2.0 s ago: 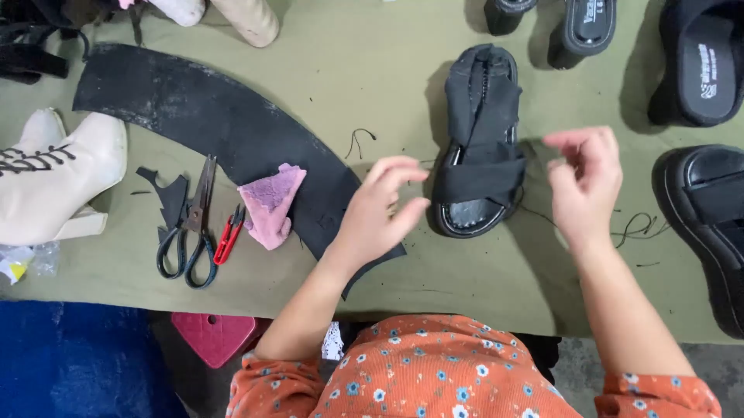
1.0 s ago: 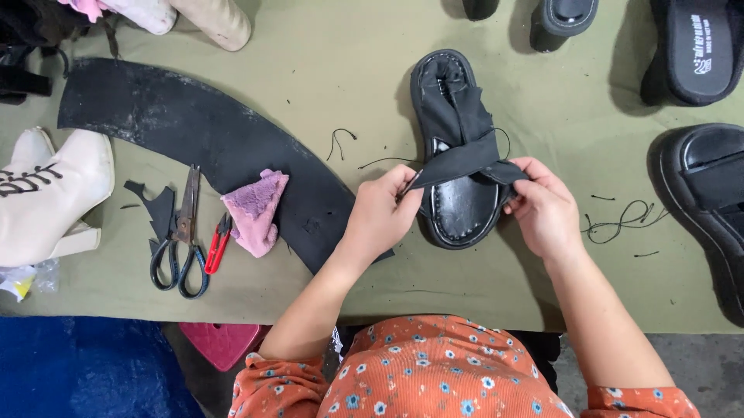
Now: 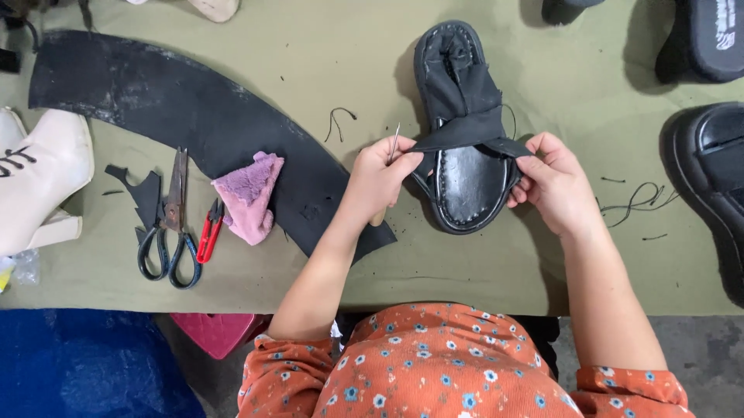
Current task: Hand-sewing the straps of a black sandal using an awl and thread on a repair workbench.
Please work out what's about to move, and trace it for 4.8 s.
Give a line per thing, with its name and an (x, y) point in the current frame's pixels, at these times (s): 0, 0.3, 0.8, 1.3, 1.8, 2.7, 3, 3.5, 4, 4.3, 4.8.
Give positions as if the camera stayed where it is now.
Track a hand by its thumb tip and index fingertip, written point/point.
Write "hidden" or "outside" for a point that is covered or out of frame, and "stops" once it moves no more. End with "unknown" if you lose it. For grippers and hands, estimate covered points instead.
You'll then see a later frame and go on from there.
black cross-strap sandal: (464, 128) (464, 127) (464, 132) (455, 152) (440, 148) (473, 129) (474, 119) (485, 111) (485, 100) stops
wooden-handled awl: (386, 180) (356, 191) (406, 136) (435, 145) (425, 56) (444, 159) (444, 170) (482, 160) (481, 154) (485, 149) (484, 148)
left hand: (413, 157)/(421, 155) (376, 172)/(371, 138) (433, 115)/(417, 94) (423, 141)/(451, 146) (405, 50)/(461, 52) (444, 172)/(442, 156) (441, 183)/(463, 149) (468, 171)/(480, 149) (465, 161)/(486, 149) stops
right hand: (517, 158)/(518, 157) (517, 158)/(523, 157) (480, 188)/(483, 180) (431, 205)/(425, 199) (430, 206)/(423, 198) (542, 161)/(545, 160) (491, 181)/(543, 124) (536, 159)/(524, 145) stops

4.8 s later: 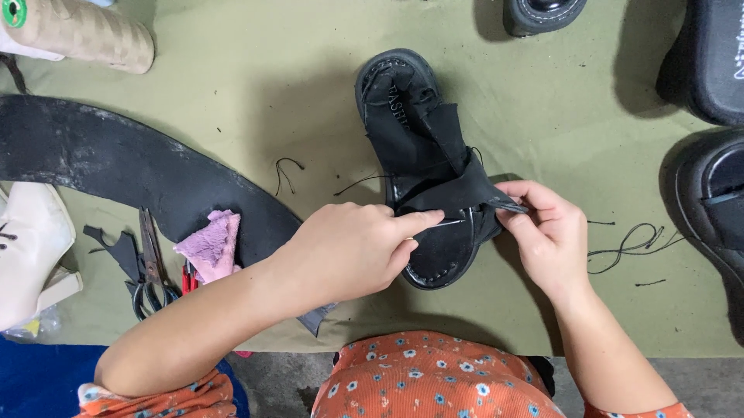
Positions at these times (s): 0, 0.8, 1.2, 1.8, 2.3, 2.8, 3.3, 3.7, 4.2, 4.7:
black cross-strap sandal: (428, 168) (424, 171) (419, 175) (427, 182) (427, 175) (426, 164) (422, 161) (424, 158) (427, 158) (435, 154)
wooden-handled awl: (432, 226) (439, 226) (420, 237) (427, 244) hidden hidden hidden hidden hidden hidden
left hand: (406, 244)/(436, 219) (405, 251)/(432, 222) (409, 252)/(400, 241) (422, 263)/(403, 224) (397, 248)/(399, 236) (426, 245)/(401, 241) (429, 244)/(413, 246) (404, 242)/(411, 228) (436, 239)/(415, 243) (418, 235)/(420, 215)
right hand: (506, 210)/(492, 193) (503, 210)/(489, 196) (436, 280)/(431, 268) (445, 276)/(462, 241) (446, 266)/(452, 244) (450, 261)/(448, 235) (449, 260)/(443, 236) stops

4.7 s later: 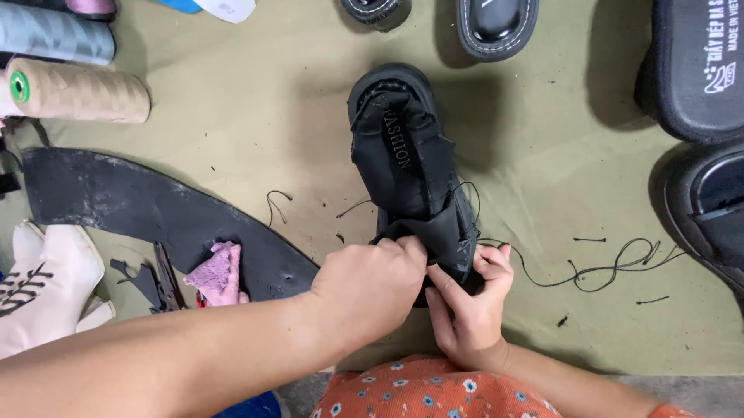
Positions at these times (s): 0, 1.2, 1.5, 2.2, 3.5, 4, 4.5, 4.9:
black cross-strap sandal: (413, 186) (419, 175) (420, 179) (355, 245) (330, 287) (337, 281) (344, 271) (347, 267)
wooden-handled awl: hidden hidden hidden (372, 299) (338, 335) (346, 331) (354, 319) (357, 315)
long black sewing thread: (596, 274) (596, 274) (596, 274) (596, 274) (596, 274) (469, 237) (495, 199) (460, 199)
left hand: (397, 270)/(398, 250) (415, 275)/(420, 271) (417, 272)/(424, 266) (389, 307)/(378, 295) (361, 340)/(329, 350) (372, 342)/(334, 350) (376, 338)/(372, 342) (378, 335)/(373, 336)
right hand: (436, 288)/(430, 269) (441, 288)/(439, 265) (443, 285)/(442, 264) (408, 307)/(455, 248) (406, 286)/(379, 228) (438, 276)/(463, 290) (507, 243)/(486, 227) (444, 221)/(424, 228)

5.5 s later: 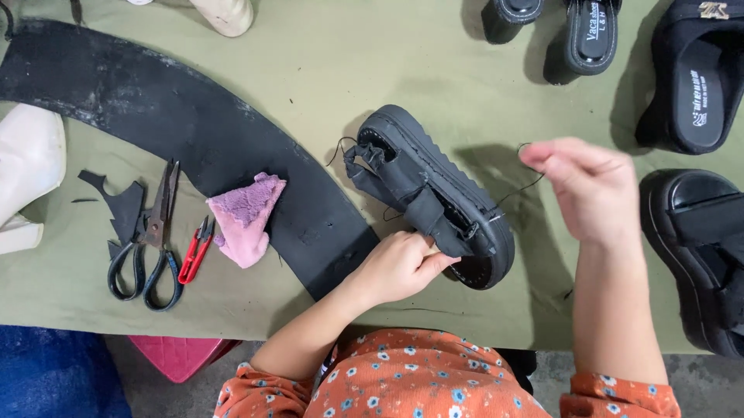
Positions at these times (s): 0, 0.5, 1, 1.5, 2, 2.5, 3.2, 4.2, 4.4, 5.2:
black cross-strap sandal: (432, 195) (432, 196) (431, 195) (432, 195) (433, 196) (436, 194) (436, 195) (437, 189) (431, 181) (448, 148)
wooden-handled awl: (428, 243) (428, 242) (428, 242) (425, 242) (426, 242) (428, 239) (428, 239) (441, 231) (444, 229) (481, 191)
long black sewing thread: (532, 181) (522, 183) (502, 208) (501, 212) (508, 209) (504, 205) (509, 198) (604, 207) stops
left hand: (453, 257)/(442, 268) (450, 257)/(456, 259) (455, 258)/(442, 269) (455, 257)/(447, 263) (454, 258)/(423, 273) (457, 255)/(440, 266) (457, 256)/(429, 266) (459, 245)/(439, 250) (471, 251)/(447, 251) (491, 198)/(463, 176)
right hand: (541, 166)/(537, 150) (520, 220)/(500, 208) (505, 233)/(505, 215) (505, 237)/(508, 206) (517, 219)/(519, 205) (510, 219)/(517, 217) (525, 216)/(527, 224) (472, 246)/(491, 214) (470, 229)/(491, 190) (497, 172)/(527, 144)

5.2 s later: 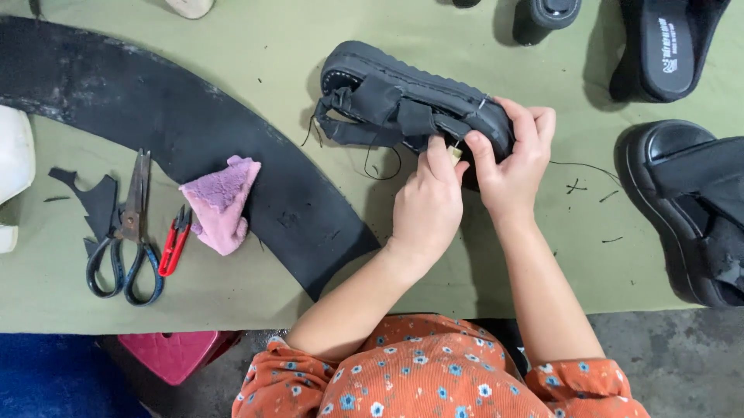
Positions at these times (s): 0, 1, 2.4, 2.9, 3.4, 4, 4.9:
black cross-strap sandal: (416, 110) (420, 109) (416, 133) stops
wooden-handled awl: (453, 153) (446, 165) (406, 185) (415, 186) (418, 176) (431, 174) (457, 139)
left hand: (463, 160)/(434, 139) (451, 172)/(445, 121) (409, 197)/(429, 162) (420, 195)/(435, 156) (421, 182)/(433, 143) (434, 183)/(447, 141) (434, 183)/(445, 139)
right hand: (467, 131)/(496, 100) (476, 120)/(503, 88) (497, 113)/(515, 103) (459, 148)/(462, 136) (473, 135)/(470, 132) (464, 143)/(468, 134) (468, 135)/(476, 129)

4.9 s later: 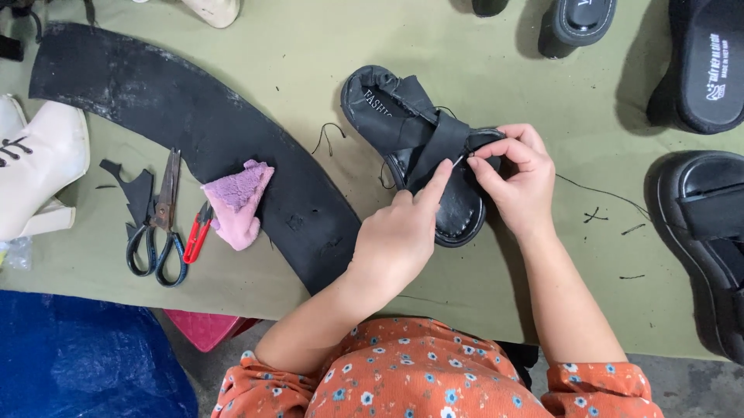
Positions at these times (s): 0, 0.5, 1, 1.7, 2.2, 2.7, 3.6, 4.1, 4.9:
wooden-handled awl: (453, 165) (451, 160) (449, 155) (421, 182) (247, 255) (89, 334) (429, 170) (394, 144) (423, 163)
long black sewing thread: (599, 190) (595, 192) (600, 192) (598, 191) (364, 202) (346, 178) (509, 150) (496, 183) (534, 216)
left hand: (426, 209)/(443, 164) (412, 194)/(432, 158) (424, 186)/(439, 159) (420, 189)/(432, 178) (300, 281)/(299, 265) (35, 391)/(21, 399) (469, 187)/(452, 189) (419, 154)/(414, 171) (447, 166)/(451, 174)
right hand: (471, 159)/(480, 153) (476, 149)/(480, 145) (476, 147)/(482, 145) (479, 148)/(484, 144) (488, 145)/(488, 145) (526, 164)/(531, 140) (518, 150)/(514, 144) (510, 187)/(506, 188) (595, 248)/(584, 243)

